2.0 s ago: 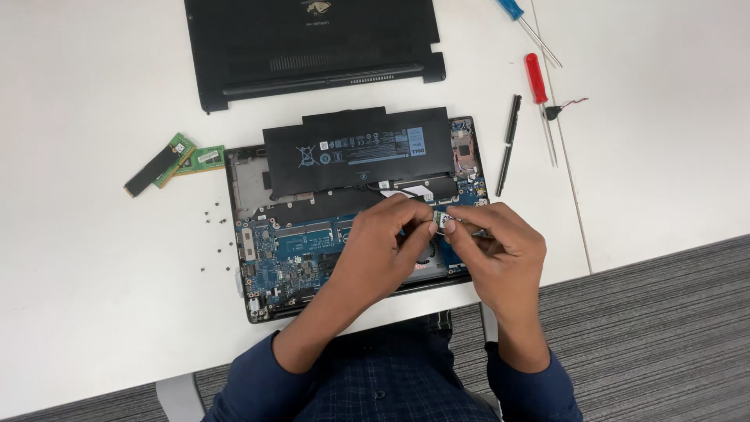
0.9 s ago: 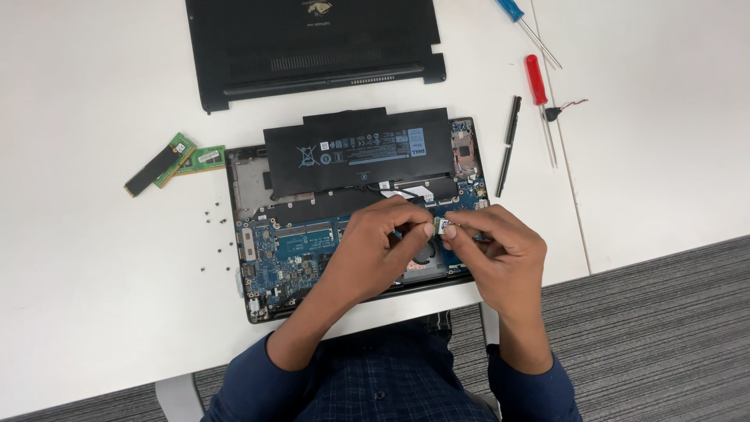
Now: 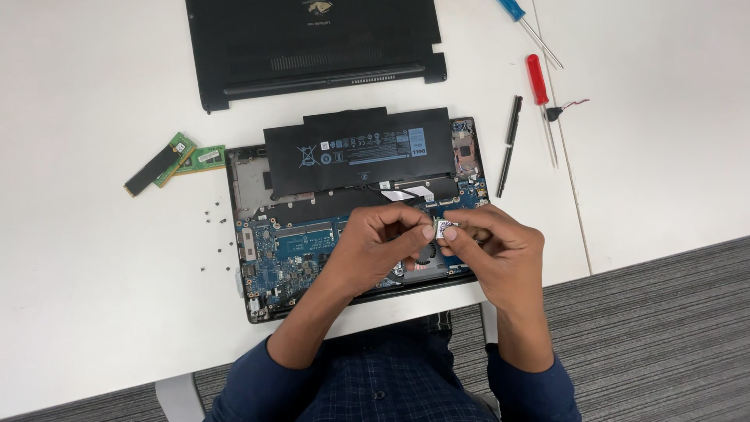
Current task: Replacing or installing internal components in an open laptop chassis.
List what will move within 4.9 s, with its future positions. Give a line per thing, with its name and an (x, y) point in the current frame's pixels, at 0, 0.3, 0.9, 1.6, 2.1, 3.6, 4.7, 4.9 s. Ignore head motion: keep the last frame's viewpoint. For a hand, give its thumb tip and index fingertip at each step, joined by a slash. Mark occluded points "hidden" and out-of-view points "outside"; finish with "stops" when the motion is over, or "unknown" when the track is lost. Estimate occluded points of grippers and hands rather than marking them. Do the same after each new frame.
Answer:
left hand: (430, 231)/(433, 234) (429, 230)/(433, 231) (427, 228)/(429, 238) (427, 227)/(428, 233) (428, 228)/(428, 227) (430, 229)/(431, 217) (430, 233)/(436, 228) (434, 234)/(438, 235)

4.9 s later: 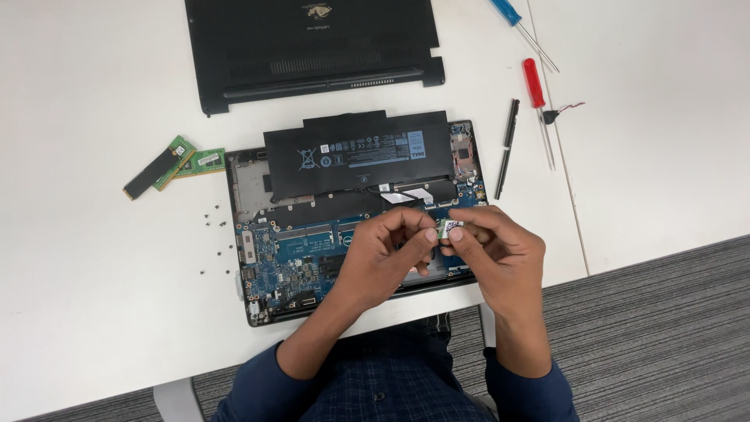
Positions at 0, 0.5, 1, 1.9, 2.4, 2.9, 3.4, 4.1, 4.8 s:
left hand: (434, 236)/(438, 236) (427, 228)/(435, 227) (429, 227)/(437, 225) (430, 224)/(439, 227) (433, 226)/(439, 225) (430, 227)/(436, 218) (427, 224)/(435, 221) (419, 217)/(423, 211) (433, 227)/(436, 217)

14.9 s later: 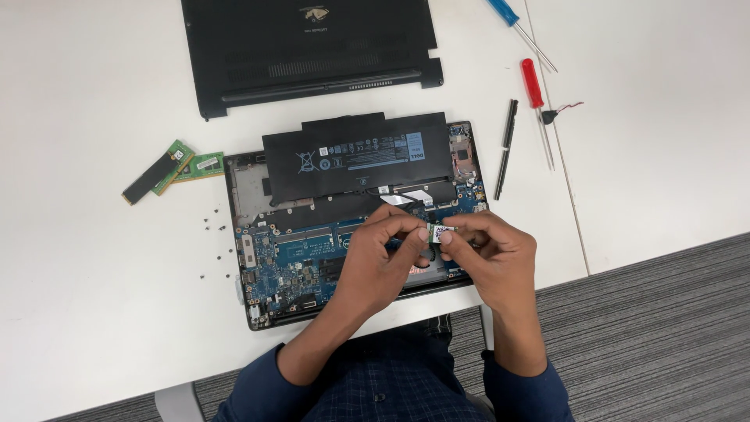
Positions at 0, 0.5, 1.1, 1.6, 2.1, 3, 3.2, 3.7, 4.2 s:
small wireless card with white label: (439, 233) (439, 235) (441, 236) (441, 236) (440, 235) (440, 227) (433, 223) (431, 221) (434, 215)
thin white antenna cable: hidden hidden hidden hidden hidden hidden (449, 236) (449, 233) (459, 271)
left hand: (427, 231)/(433, 236) (427, 234)/(433, 237) (426, 233)/(432, 238) (425, 234)/(436, 237) (425, 235)/(432, 239) (428, 232)/(427, 237) (425, 231)/(420, 231) (423, 224)/(414, 228) (426, 219)/(423, 224)
right hand: (443, 235)/(447, 221) (443, 236)/(448, 222) (445, 237)/(449, 227) (447, 237)/(450, 225) (445, 236)/(448, 224) (444, 230)/(444, 212) (469, 219)/(470, 197) (462, 239)/(461, 229) (480, 261)/(470, 257)

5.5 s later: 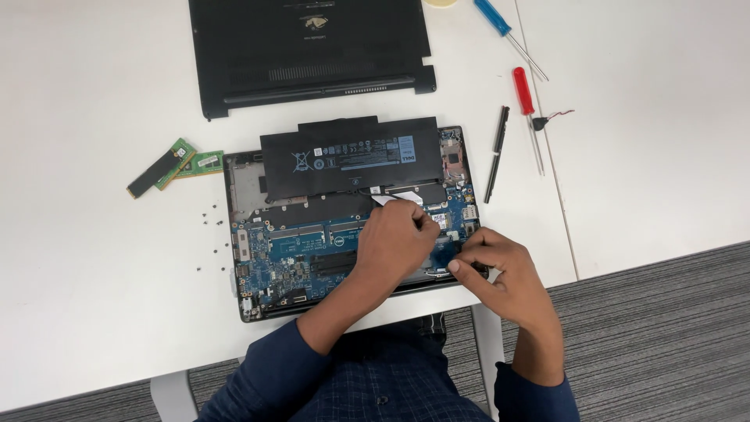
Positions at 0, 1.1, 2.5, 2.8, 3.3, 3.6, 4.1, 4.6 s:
thin white antenna cable: (441, 275) (438, 257) (438, 257) (438, 257) (438, 257) (438, 257) (438, 257) hidden
left hand: (433, 227)/(425, 238) (427, 224)/(427, 236) (424, 221)/(421, 223) (424, 223)/(422, 223) (425, 223)/(423, 223) (426, 223)/(424, 223) (427, 223)/(423, 223) (431, 222)/(420, 239)
right hand: (452, 267)/(455, 269) (431, 244)/(431, 203) (432, 240)/(432, 210) (431, 240)/(431, 211) (435, 240)/(432, 215) (437, 239)/(434, 213) (438, 240)/(435, 214) (446, 235)/(438, 205)

